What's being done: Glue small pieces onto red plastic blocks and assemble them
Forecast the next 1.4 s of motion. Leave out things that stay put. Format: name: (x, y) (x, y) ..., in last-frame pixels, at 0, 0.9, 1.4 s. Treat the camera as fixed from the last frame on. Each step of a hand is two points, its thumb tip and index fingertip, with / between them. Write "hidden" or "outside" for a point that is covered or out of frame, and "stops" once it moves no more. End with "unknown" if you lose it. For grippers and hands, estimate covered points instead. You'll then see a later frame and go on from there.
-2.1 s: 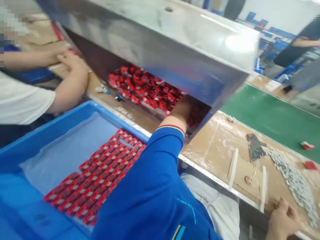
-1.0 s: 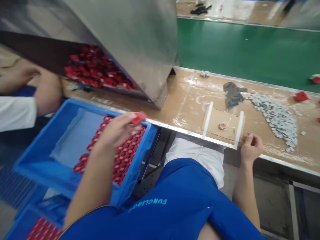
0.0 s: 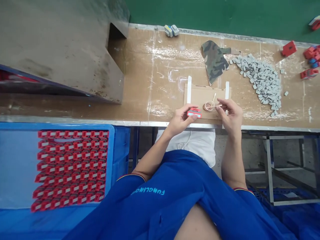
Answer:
thin glue applicator swab: (217, 106) (221, 107) (208, 115)
left hand: (199, 116)/(199, 109) (201, 119)/(197, 112) (204, 121)/(197, 114)
right hand: (215, 106)/(215, 101) (226, 103)/(225, 106) (209, 113)/(208, 113)

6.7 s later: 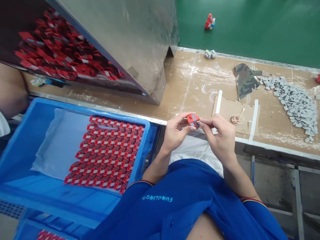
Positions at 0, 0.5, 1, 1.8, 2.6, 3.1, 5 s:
red plastic block with gray stripe: (193, 121) (187, 120) (192, 126) (190, 124) (188, 124) (192, 123) (199, 113)
left hand: (198, 128)/(195, 115) (194, 127)/(191, 114) (196, 134)/(197, 121) (193, 132)/(195, 118) (189, 130)/(190, 119) (194, 129)/(195, 117) (201, 116)/(203, 109)
right hand: (202, 123)/(198, 125) (197, 125)/(190, 123) (196, 130)/(197, 135) (197, 128)/(195, 132) (193, 126)/(194, 133) (193, 134)/(197, 132) unknown

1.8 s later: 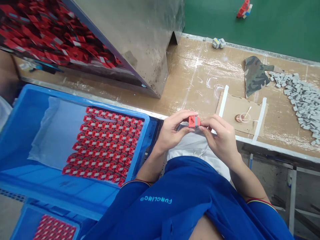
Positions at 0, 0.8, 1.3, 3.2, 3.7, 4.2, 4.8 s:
red plastic block with gray stripe: (194, 121) (191, 121) (195, 120) (202, 110) stops
left hand: (197, 131)/(199, 115) (192, 128)/(195, 115) (197, 126)/(199, 114) (205, 113)/(207, 105) (206, 114)/(206, 105) (206, 114)/(208, 106) (206, 116)/(208, 110)
right hand: (201, 126)/(199, 130) (197, 123)/(197, 132) (197, 131)/(200, 130) unknown

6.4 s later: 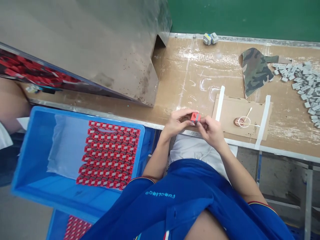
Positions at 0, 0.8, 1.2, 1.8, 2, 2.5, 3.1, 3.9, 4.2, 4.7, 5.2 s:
red plastic block with gray stripe: (195, 117) (195, 116) (195, 116) (195, 116) (194, 116) (195, 118) (198, 122) (226, 135) (225, 134) (224, 130) (224, 131)
thin glue applicator swab: (252, 125) (252, 125) (252, 125) (252, 125) (252, 125) (252, 125) (252, 125) (253, 122) (255, 121) (257, 122) (245, 133)
left hand: (197, 124)/(198, 113) (196, 124)/(197, 112) (197, 123)/(197, 112) (197, 124)/(197, 113) (196, 125)/(196, 113) (196, 126)/(197, 115) (197, 132)/(193, 122) (224, 144)/(231, 131) (224, 143)/(230, 130) (224, 139)/(227, 126) (224, 139)/(229, 126)
right hand: (197, 123)/(199, 127) (197, 122)/(199, 125) (197, 122)/(199, 125) (197, 123)/(200, 126) (197, 123)/(201, 126) (197, 124)/(199, 128) (199, 128)/(200, 119) (256, 124)/(254, 121) (259, 121)/(256, 121) (267, 120)/(264, 124) (252, 134)/(254, 135)

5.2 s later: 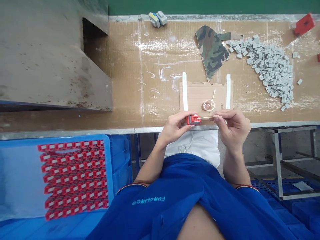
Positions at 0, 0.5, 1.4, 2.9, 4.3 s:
red plastic block with gray stripe: (193, 120) (194, 120) (193, 120) (184, 125) (127, 141)
left hand: (194, 128)/(197, 114) (194, 128)/(197, 115) (194, 127)/(198, 116) (184, 133)/(189, 119) (123, 147)/(133, 129)
right hand: (214, 117)/(217, 117) (207, 119)/(209, 119) (209, 119)/(212, 122) (238, 121)/(238, 111) (148, 39)/(152, 37)

